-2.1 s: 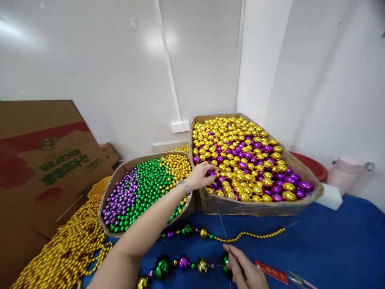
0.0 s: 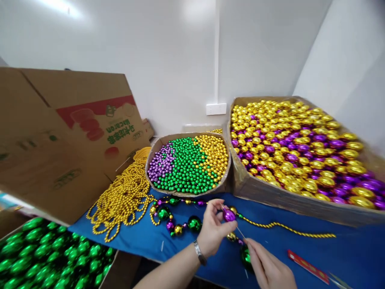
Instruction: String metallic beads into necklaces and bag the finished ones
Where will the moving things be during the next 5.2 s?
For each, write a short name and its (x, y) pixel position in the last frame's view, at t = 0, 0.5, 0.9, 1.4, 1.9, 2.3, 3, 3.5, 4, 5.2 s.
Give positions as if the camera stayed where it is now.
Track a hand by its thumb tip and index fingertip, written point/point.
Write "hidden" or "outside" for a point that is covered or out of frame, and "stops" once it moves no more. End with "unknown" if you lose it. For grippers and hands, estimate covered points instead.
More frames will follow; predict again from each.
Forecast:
large purple bead: (229, 215) (235, 223) (241, 229) (248, 236) (249, 237) (251, 237) (262, 239) hidden hidden hidden
small purple bead: hidden hidden (173, 172) (221, 200) (223, 204) (226, 205) hidden hidden hidden hidden
long beading needle: (237, 227) (239, 226) (241, 226) (244, 225) (248, 225) (250, 226) (271, 239) (295, 243) (322, 248) hidden
left hand: (237, 224)/(223, 201) (169, 177)/(170, 175) (178, 173)/(180, 172) (220, 197)/(223, 196) (222, 199)/(225, 199) (226, 204)/(229, 199) (261, 225)/(260, 224) (285, 241)/(287, 247) (276, 244)/(275, 249) (261, 238)/(259, 243)

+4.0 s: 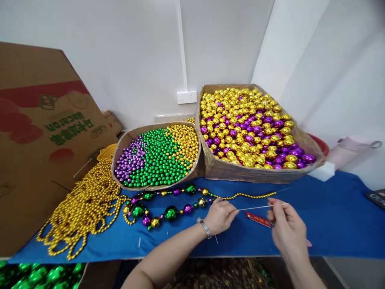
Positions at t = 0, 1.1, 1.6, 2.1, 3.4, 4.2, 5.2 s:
green, purple and gold bead necklace: (182, 204) (176, 205) (176, 207) (177, 207) (175, 209) (171, 209) (168, 218)
large purple bead: hidden hidden (227, 218) (226, 216) (219, 213) (215, 209) hidden
long beading needle: (262, 207) hidden hidden hidden (319, 236) stops
left hand: (237, 212)/(237, 216) (227, 210)/(226, 215) (237, 200)/(238, 205) (241, 192)/(241, 200) (231, 192)/(229, 197) (241, 193)/(233, 199) (246, 190)/(239, 193)

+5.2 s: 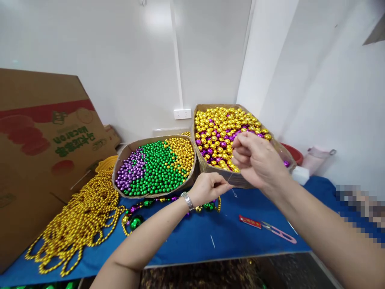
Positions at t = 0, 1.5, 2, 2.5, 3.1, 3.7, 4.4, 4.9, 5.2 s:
green, purple and gold bead necklace: (171, 209) (169, 213) (168, 210) (169, 212) (169, 215) (165, 220) (167, 217) (168, 219) (173, 219)
large purple bead: hidden hidden hidden hidden hidden (208, 213) (203, 206) (209, 206) (207, 194)
left hand: (232, 187)/(228, 191) (215, 198)/(222, 194) (211, 204)/(228, 197) (214, 203)/(224, 194) (204, 206)/(207, 203) (185, 199)/(189, 208) (188, 200)/(189, 210) (197, 200)/(200, 209) (198, 178)/(198, 185)
right hand: (236, 135)/(241, 144) (224, 198)/(220, 197) (216, 201)/(214, 210) (224, 199)/(221, 203) (213, 206)/(216, 214) (225, 207)/(224, 214) (227, 193)/(231, 203) (216, 212)/(212, 210) (217, 194)/(220, 202)

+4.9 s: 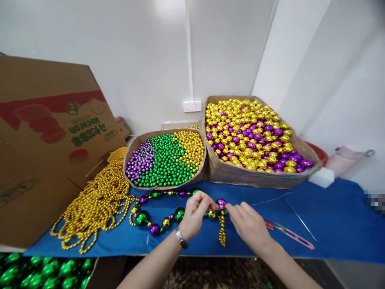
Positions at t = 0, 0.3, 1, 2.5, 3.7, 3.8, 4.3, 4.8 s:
green, purple and gold bead necklace: (178, 214) (184, 214) (188, 209) (186, 218) (184, 217) stops
large purple bead: (221, 204) (221, 192) (200, 148) hidden (211, 204) stops
small purple bead: hidden hidden (204, 137) hidden (209, 212) (208, 210) hidden hidden
left hand: (209, 197)/(212, 206) (212, 174)/(212, 182) (183, 114)/(181, 130) (214, 196)/(214, 202) (204, 203)/(205, 210) (203, 201)/(203, 209) (203, 200)/(206, 200) (204, 205)/(207, 210)
right hand: (228, 210)/(223, 208) (231, 192)/(234, 201) (214, 138)/(225, 148) (219, 201)/(214, 203) (223, 198)/(218, 200) (222, 197)/(218, 200) (212, 200)/(210, 207) (208, 200)/(209, 202)

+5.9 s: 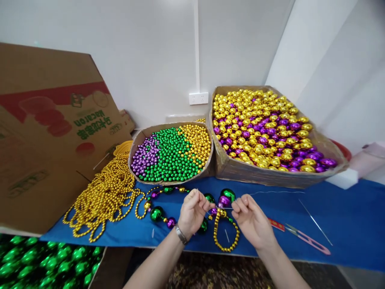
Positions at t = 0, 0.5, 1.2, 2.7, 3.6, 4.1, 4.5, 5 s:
green, purple and gold bead necklace: (188, 212) (189, 212) (189, 212) (189, 212) (193, 215) (195, 208) (195, 209) (189, 209)
large purple bead: (224, 201) (227, 216) hidden (227, 211) (236, 218) (241, 206) (234, 210) (227, 213)
small purple bead: (214, 210) (215, 210) hidden (219, 214) hidden hidden hidden (221, 205)
left hand: (199, 191)/(199, 200) (205, 192)/(215, 199) (214, 198)/(217, 204) (208, 199)/(204, 206) (236, 219)/(231, 206) (224, 206)/(228, 195) (236, 217)/(244, 210) (225, 208)/(223, 200)
right hand: (245, 196)/(244, 207) (238, 205)/(234, 205) (220, 206)/(215, 206) (246, 207)/(248, 220) (229, 185)/(226, 191) (248, 177)/(242, 185) (243, 178)/(238, 186) (270, 197)/(266, 194)

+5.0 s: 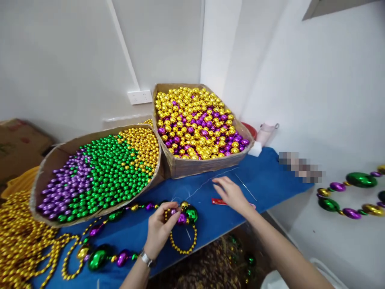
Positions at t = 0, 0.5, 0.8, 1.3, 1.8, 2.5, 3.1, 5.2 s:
large purple bead: (181, 218) (180, 227) (181, 232) (180, 234) (178, 229) (181, 237) (181, 237) hidden
small purple bead: (174, 212) (174, 217) (176, 220) (175, 220) (173, 217) (177, 221) (177, 221) hidden
pink thread snips: (250, 206) (235, 200) (191, 215) (193, 206) (233, 193) (239, 197) stops
red lighter: (219, 201) (219, 201) (219, 201) (219, 201) (219, 201) (188, 211) (185, 210) hidden
left hand: (178, 214)/(176, 205) (181, 219)/(177, 202) (181, 225)/(179, 202) (181, 225)/(179, 202) (177, 222)/(170, 192) (183, 229)/(177, 193) (183, 228)/(176, 193) unknown
right hand: (213, 186)/(211, 183) (235, 200)/(230, 198) (191, 214)/(187, 214) (198, 206)/(192, 205) (222, 200)/(219, 194) (181, 208)/(189, 216) (179, 209)/(185, 215) unknown

